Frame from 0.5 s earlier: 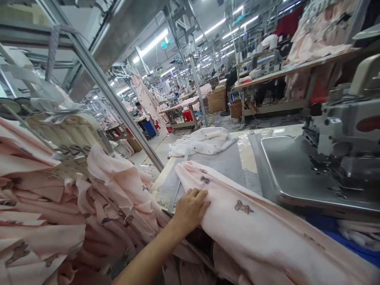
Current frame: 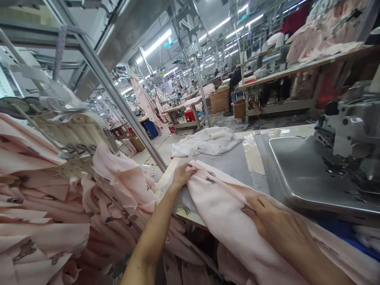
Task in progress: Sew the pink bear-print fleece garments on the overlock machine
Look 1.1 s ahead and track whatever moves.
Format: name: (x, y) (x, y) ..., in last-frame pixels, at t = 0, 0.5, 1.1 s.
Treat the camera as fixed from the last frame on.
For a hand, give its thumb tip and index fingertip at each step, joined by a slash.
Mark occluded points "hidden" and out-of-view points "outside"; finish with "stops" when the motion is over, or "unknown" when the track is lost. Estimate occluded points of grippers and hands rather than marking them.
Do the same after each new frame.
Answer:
pink bear-print fleece garment: (243, 222) (214, 234) (223, 228)
left hand: (194, 170)/(190, 168) (173, 198)/(176, 190) (171, 195)/(171, 195)
right hand: (252, 209)/(247, 207) (236, 243)/(240, 258) (228, 186)/(227, 178)

